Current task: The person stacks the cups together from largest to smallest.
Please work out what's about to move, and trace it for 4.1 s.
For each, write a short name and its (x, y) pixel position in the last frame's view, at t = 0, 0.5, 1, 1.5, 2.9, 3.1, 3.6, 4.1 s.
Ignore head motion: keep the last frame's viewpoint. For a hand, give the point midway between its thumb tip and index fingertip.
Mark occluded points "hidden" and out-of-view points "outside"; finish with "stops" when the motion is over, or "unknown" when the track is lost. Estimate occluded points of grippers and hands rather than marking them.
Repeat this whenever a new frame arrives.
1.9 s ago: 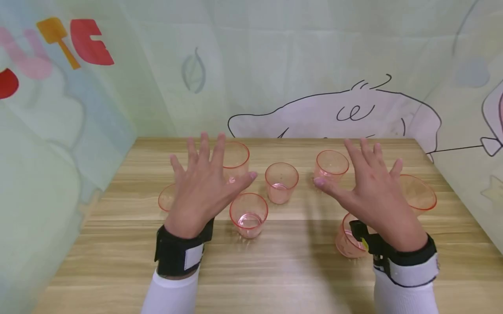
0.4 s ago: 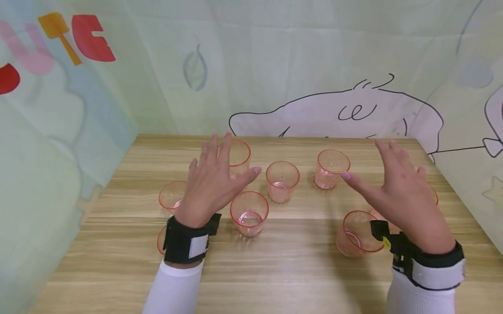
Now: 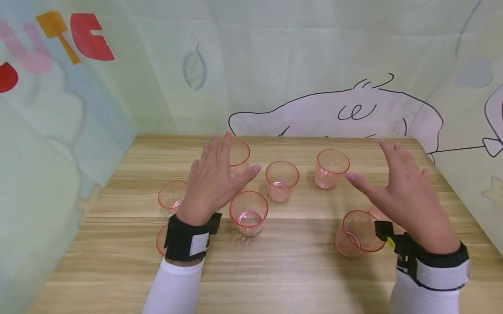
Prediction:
right hand: (355, 157) (359, 158) (367, 160) unknown

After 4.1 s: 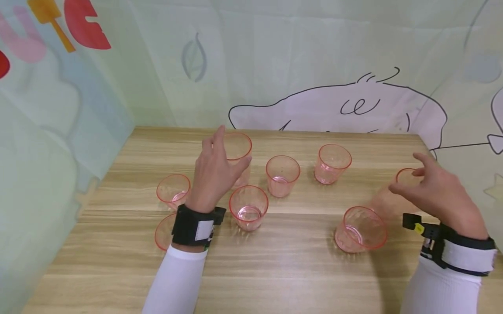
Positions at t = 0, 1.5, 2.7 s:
tall pink transparent plastic cup: (236, 157) (248, 162) (263, 181)
tall pink transparent plastic cup: (401, 194) (389, 168) (364, 163)
left hand: (228, 142) (242, 147) (260, 169)
right hand: (389, 167) (389, 146) (380, 143)

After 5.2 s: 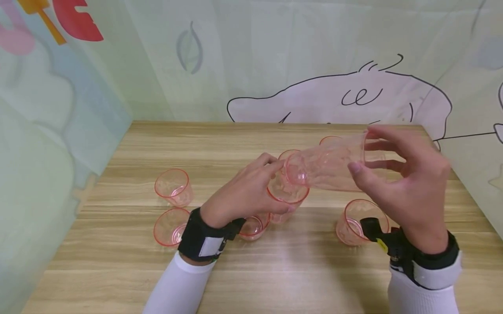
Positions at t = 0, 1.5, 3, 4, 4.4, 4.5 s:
tall pink transparent plastic cup: (330, 163) (308, 178) (288, 185) stops
right hand: (349, 149) (297, 168) (274, 181) (315, 158) (320, 155) (320, 156)

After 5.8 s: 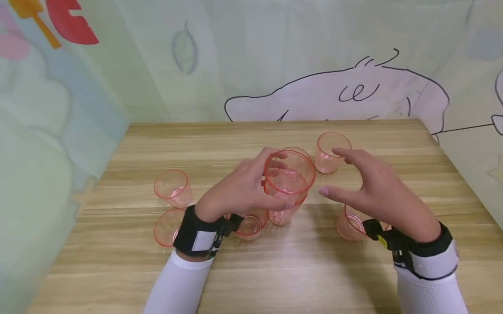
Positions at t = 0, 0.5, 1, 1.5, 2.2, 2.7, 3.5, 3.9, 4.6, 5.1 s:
medium pink transparent plastic cup: (361, 219) (361, 219) (361, 219) (361, 219) (361, 219) (361, 219) (361, 219) (359, 218) (352, 206) (352, 198)
right hand: (316, 171) (315, 177) (318, 180) (320, 185) (322, 190) (322, 191) (331, 204) (332, 207) (330, 193) (333, 187)

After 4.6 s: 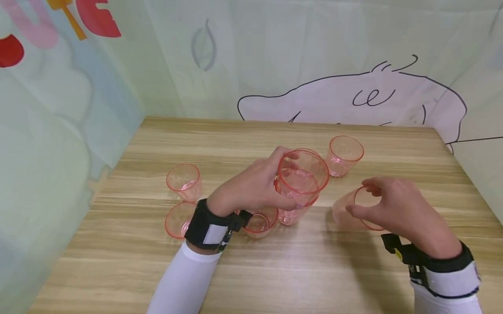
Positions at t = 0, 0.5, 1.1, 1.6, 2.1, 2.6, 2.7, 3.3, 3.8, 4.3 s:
medium pink transparent plastic cup: (362, 209) (364, 202) (366, 195) (367, 190) (368, 186) (369, 181) (368, 180) (368, 174) (369, 171) (369, 166)
right hand: (341, 195) (345, 189) (349, 184) (351, 180) (355, 174) (362, 168) (363, 169) (370, 164) (374, 162) (380, 158)

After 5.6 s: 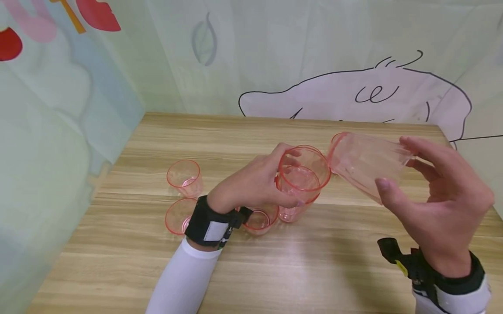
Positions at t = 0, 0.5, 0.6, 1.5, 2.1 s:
medium pink transparent plastic cup: (370, 163) (360, 163) (359, 163) (348, 160) (335, 159)
right hand: (381, 162) (371, 165) (368, 164) (358, 162) (346, 155)

